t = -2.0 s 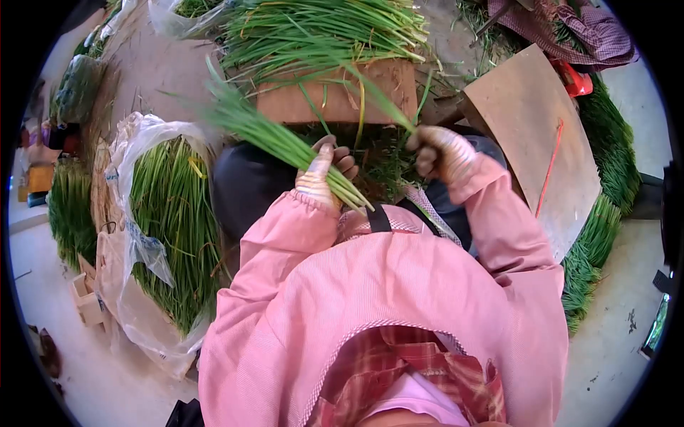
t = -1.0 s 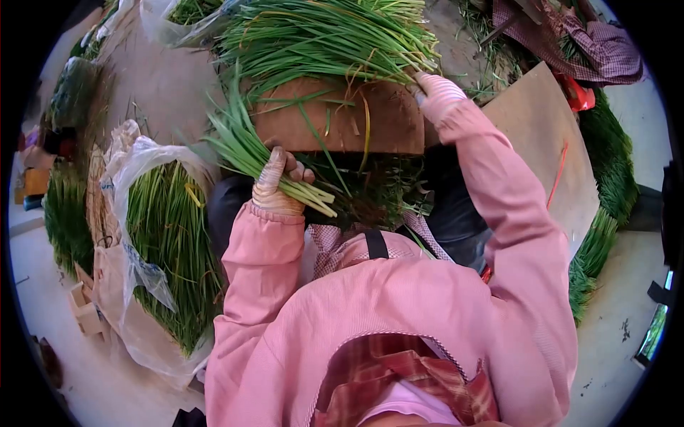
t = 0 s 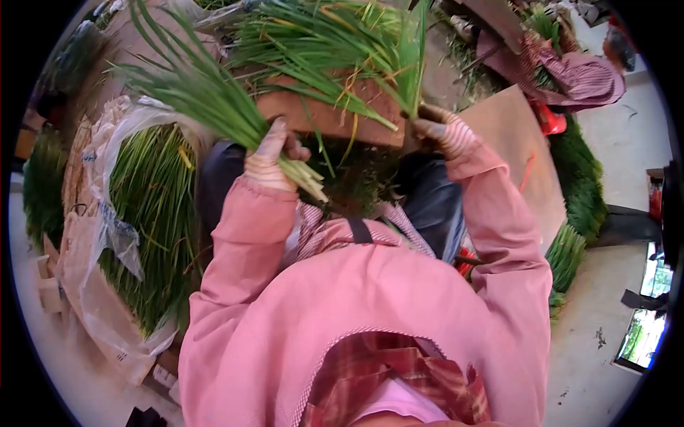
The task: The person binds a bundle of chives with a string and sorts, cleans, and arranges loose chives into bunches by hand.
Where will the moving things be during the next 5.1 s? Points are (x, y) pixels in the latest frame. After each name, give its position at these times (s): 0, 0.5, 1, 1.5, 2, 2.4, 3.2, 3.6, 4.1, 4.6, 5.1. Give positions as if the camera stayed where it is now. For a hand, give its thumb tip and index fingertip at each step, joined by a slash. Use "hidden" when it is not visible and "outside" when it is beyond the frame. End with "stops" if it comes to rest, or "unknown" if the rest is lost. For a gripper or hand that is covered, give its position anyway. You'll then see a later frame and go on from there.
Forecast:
bunch of cleaned chives: (230, 112) (290, 136) (329, 110) (229, 80) (300, 118) (235, 94) (252, 115) (315, 118) (289, 120) (264, 92) (266, 92)
chive stalk: (413, 59) (365, 124) (354, 129) (265, 99) hidden hidden hidden hidden hidden hidden hidden
chive stalk: (337, 94) (337, 94) (337, 94) (337, 94) (337, 94) (335, 96) outside (327, 122) (309, 130) (290, 105) hidden
left hand: (283, 123)/(281, 123) (322, 142)/(317, 147) (356, 136)/(349, 138) (279, 97)/(271, 98) (321, 131)/(320, 131) (276, 109)/(274, 106) (295, 121)/(297, 130) (342, 140)/(339, 149) (333, 138)/(325, 142) (307, 111)/(304, 116) (311, 108)/(300, 100)
right hand: (417, 117)/(409, 114) (377, 179)/(370, 165) (361, 172)/(358, 169) (372, 195)/(378, 192) (339, 172)/(337, 170) (390, 124)/(391, 112) (465, 57)/(456, 57) (365, 190)/(359, 177) (351, 153)/(346, 153) (369, 163)/(367, 159) (378, 107)/(376, 101)

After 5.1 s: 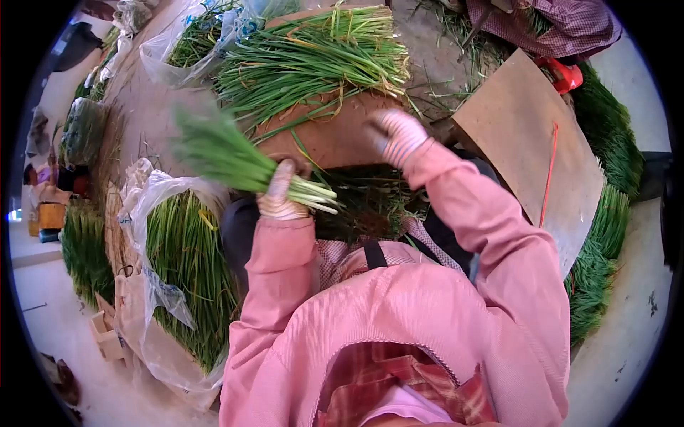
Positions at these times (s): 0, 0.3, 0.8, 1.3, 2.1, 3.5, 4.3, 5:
bunch of cleaned chives: (244, 162) (230, 162) (252, 177) (294, 164) (277, 169) (277, 171) (235, 171) (210, 187)
chive stalk: hidden (341, 56) (357, 92) (318, 171) (312, 172) hidden hidden hidden
left hand: (291, 164)/(281, 157) (273, 170)/(274, 160) (292, 179)/(289, 177) (337, 179)/(331, 181) (324, 178)/(306, 170) (324, 181)/(316, 176) (265, 176)/(258, 167) (248, 194)/(245, 180)
right hand: (366, 134)/(362, 127) (378, 72)/(385, 67) (396, 133)/(397, 131) (370, 218)/(363, 202) (345, 196)/(345, 189) (337, 193)/(338, 194) (370, 117)/(374, 102) (388, 81)/(385, 77)

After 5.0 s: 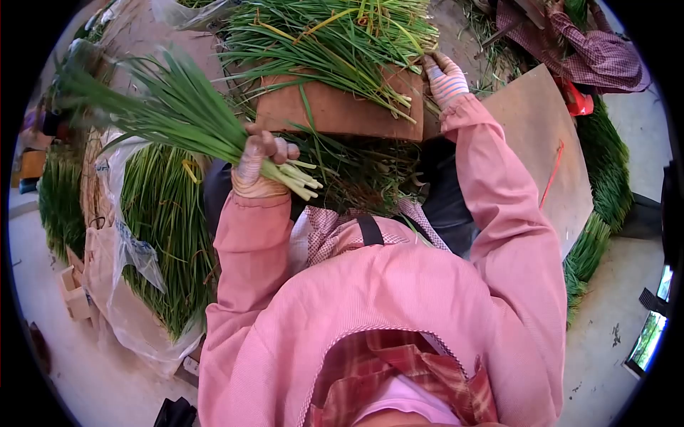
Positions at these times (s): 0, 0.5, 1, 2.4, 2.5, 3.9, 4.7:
bunch of cleaned chives: (208, 130) (115, 200) (177, 157) (237, 127) (247, 129) (237, 138) (276, 142)
chive stalk: hidden hidden hidden (351, 67) (352, 67) (364, 62) hidden
left hand: (253, 144)/(252, 127) (142, 170)/(131, 154) (222, 138)/(211, 132) (287, 132)/(276, 111) (288, 132)/(280, 121) (287, 143)/(279, 128) (320, 153)/(312, 147)
right hand: (422, 57)/(418, 52) (404, 139)/(405, 129) (461, 56)/(459, 46) (404, 99)/(405, 84) (405, 86)/(408, 72) (425, 77)/(420, 87) (355, 215)/(367, 210)

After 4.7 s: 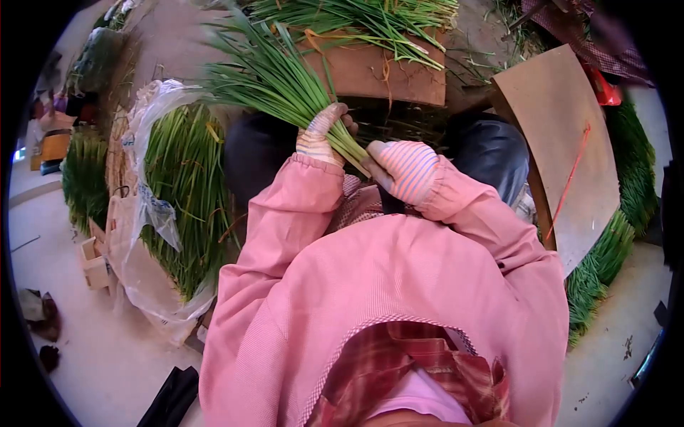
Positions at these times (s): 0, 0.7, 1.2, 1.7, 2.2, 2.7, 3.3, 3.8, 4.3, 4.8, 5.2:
bunch of cleaned chives: (294, 94) (296, 86) (330, 79) (345, 92) (296, 86) (180, 83) (248, 72) (222, 76) (246, 50) (255, 44) (270, 22)
yellowed chive leaf: hidden (302, 26) (340, 1) (383, 38) (417, 79) (338, 141) hidden hidden hidden hidden hidden
withered yellow leaves: hidden hidden hidden hidden hidden hidden hidden outside outside outside (360, 12)
left hand: (337, 106)/(331, 103) (345, 128)/(352, 108) (352, 152)/(367, 136) (370, 161)/(378, 141) (343, 111)/(339, 99) (237, 69)/(223, 62) (282, 86)/(280, 72) (276, 88)/(263, 68) (299, 68)/(292, 52) (300, 60)/(297, 49) (303, 29)/(304, 19)
right hand: (370, 165)/(384, 162) (348, 102)/(345, 103) (359, 75)/(352, 68) (370, 109)/(361, 82) (420, 65)/(398, 66) (397, 157)/(395, 144) (411, 59)/(430, 25) (394, 133)/(378, 119) (403, 7)/outside outside (394, 50)/(394, 45)

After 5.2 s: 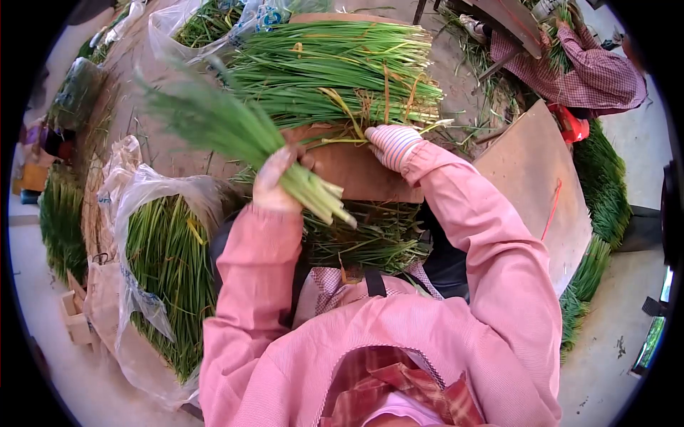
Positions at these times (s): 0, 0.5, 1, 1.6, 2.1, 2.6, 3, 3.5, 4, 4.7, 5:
bunch of cleaned chives: (251, 137) (307, 73) (240, 115) (232, 128) (226, 126) (230, 124) (234, 121) (233, 121) (222, 125) stops
pile of loose chives: (331, 83) (331, 83) (327, 88) (308, 110) (307, 97) (313, 97) stops
withered yellow leaves: (347, 123) (380, 268) hidden hidden hidden hidden hidden hidden hidden hidden hidden
left hand: (288, 151)/(288, 132) (342, 97)/(338, 97) (304, 138)/(289, 120) (294, 146)/(283, 129) (296, 147)/(282, 133) (297, 147)/(283, 131) (301, 147)/(287, 130) (296, 145)/(284, 130) stops
right hand: (375, 147)/(375, 140) (385, 272)/(385, 264) (401, 117)/(397, 63) (391, 157)/(385, 104) (386, 154)/(388, 102) (385, 150)/(389, 103) (385, 153)/(391, 102) (382, 147)/(390, 101) (383, 141)/(390, 104) (393, 146)/(389, 104) (394, 146)/(391, 106)

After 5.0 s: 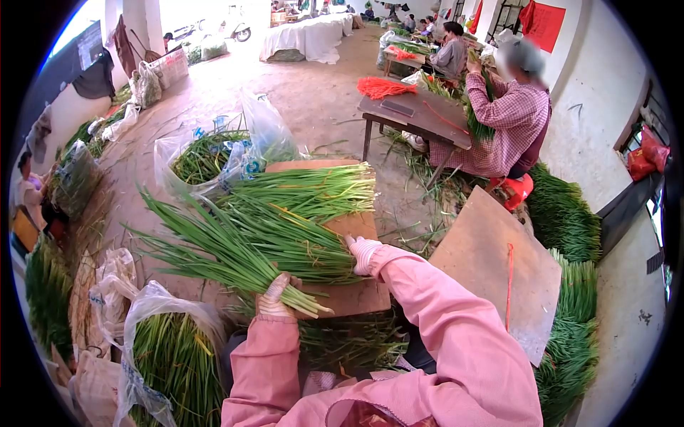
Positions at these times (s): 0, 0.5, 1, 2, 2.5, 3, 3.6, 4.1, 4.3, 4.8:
bunch of cleaned chives: (230, 259) (231, 258) (212, 271) (225, 275) (228, 311) (244, 332) (294, 329) (311, 329) (291, 326) (212, 318)
pile of loose chives: (291, 240) (293, 240) (295, 234) (304, 248) stops
chive stalk: hidden hidden hidden (330, 253) (324, 243) (401, 234) (333, 330) (339, 341) (317, 331) hidden
left hand: (283, 276)/(272, 265) (283, 276)/(272, 264) (269, 278)/(254, 265) (259, 279)/(247, 265) (270, 317)/(262, 306) (302, 342)/(290, 329) (337, 343)/(333, 336) (345, 342)/(340, 332) (330, 336)/(325, 324) (265, 315)/(244, 299)
right hand: (358, 268)/(351, 237) (359, 265)/(352, 238) (358, 250)/(350, 215) (387, 215)/(386, 207) (370, 230)/(372, 223) (424, 214)/(415, 226) (368, 359)/(363, 352) (356, 352)/(352, 346) (345, 340)/(343, 336) (366, 361)/(367, 347)

